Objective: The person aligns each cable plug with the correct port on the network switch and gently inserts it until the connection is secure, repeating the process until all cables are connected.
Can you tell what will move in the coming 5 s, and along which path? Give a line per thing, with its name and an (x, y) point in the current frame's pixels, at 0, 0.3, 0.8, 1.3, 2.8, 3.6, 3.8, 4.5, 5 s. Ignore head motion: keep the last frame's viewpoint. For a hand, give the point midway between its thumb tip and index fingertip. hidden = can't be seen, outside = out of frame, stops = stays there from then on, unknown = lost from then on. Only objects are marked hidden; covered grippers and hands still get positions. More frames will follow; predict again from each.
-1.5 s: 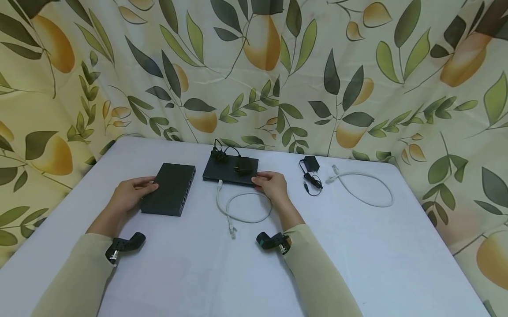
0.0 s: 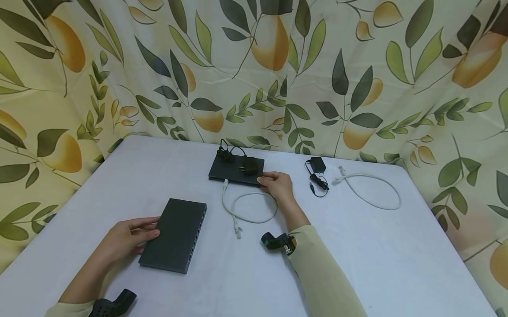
black network switch: (174, 235) (174, 235) (174, 235) (174, 235) (175, 236) (176, 236) (184, 236) (219, 236) (241, 233)
black switch with adapter and white cable attached: (237, 169) (229, 167) (211, 164) (199, 163) (183, 162) stops
left hand: (170, 226) (170, 225) (171, 226) (170, 226) (171, 226) (173, 227) (180, 227) (213, 228) (235, 224)
right hand: (268, 176) (261, 174) (242, 171) (230, 170) (219, 208) (211, 223) (218, 222) (251, 222) (272, 218)

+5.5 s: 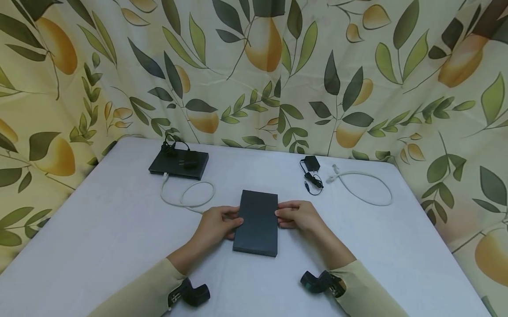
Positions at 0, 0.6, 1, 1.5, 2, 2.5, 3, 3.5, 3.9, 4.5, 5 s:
black network switch: (256, 223) (263, 205) (262, 192) (260, 179) (259, 177) (260, 177) (260, 177) stops
left hand: (251, 215) (258, 199) (257, 186) (256, 173) (255, 171) (254, 183) (254, 183) (253, 182) (252, 180) (249, 181) (251, 187)
right hand: (285, 209) (290, 193) (288, 181) (285, 170) (285, 168) (284, 168) (283, 160) (285, 162) (292, 170) (283, 162) (283, 163)

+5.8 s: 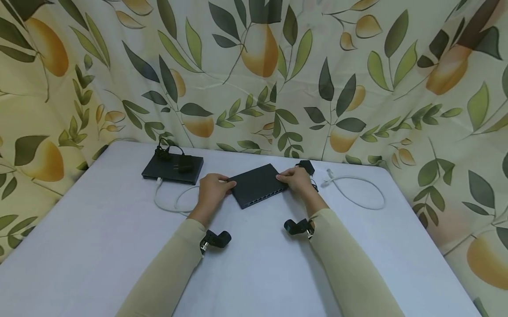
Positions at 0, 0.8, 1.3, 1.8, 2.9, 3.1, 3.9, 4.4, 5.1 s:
left hand: (241, 182) (244, 176) (245, 180) (244, 183) (246, 173) stops
right hand: (287, 177) (291, 192) (291, 192) (291, 191) (292, 181) (291, 180) (305, 179) (312, 187) (312, 191)

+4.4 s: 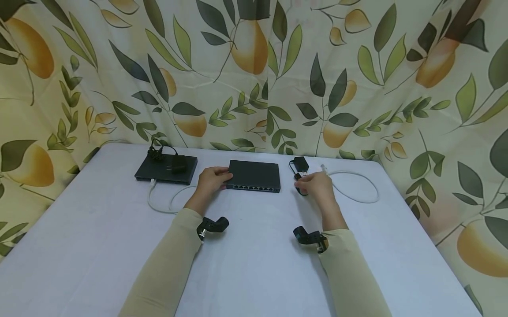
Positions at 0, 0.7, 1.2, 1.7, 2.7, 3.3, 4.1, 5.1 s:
right hand: (307, 183) (307, 187) (306, 189) (300, 192) (293, 199) (289, 198) (287, 196) (285, 196)

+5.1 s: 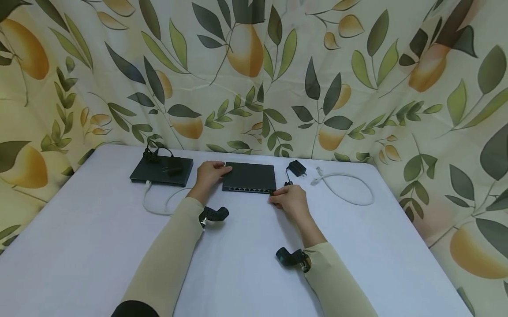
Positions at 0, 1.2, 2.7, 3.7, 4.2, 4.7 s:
right hand: (280, 198) (281, 195) (281, 195) (332, 177) (339, 183) (338, 187)

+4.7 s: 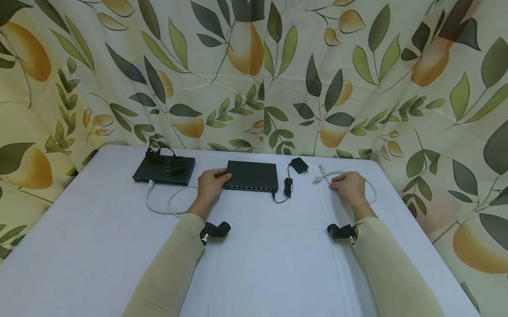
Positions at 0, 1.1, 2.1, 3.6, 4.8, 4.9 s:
looped white ethernet cable: (348, 185) (346, 217) (344, 224) (339, 245) (307, 266) (303, 265)
right hand: (340, 184) (335, 212) (323, 199) (313, 212) (295, 223) (292, 222)

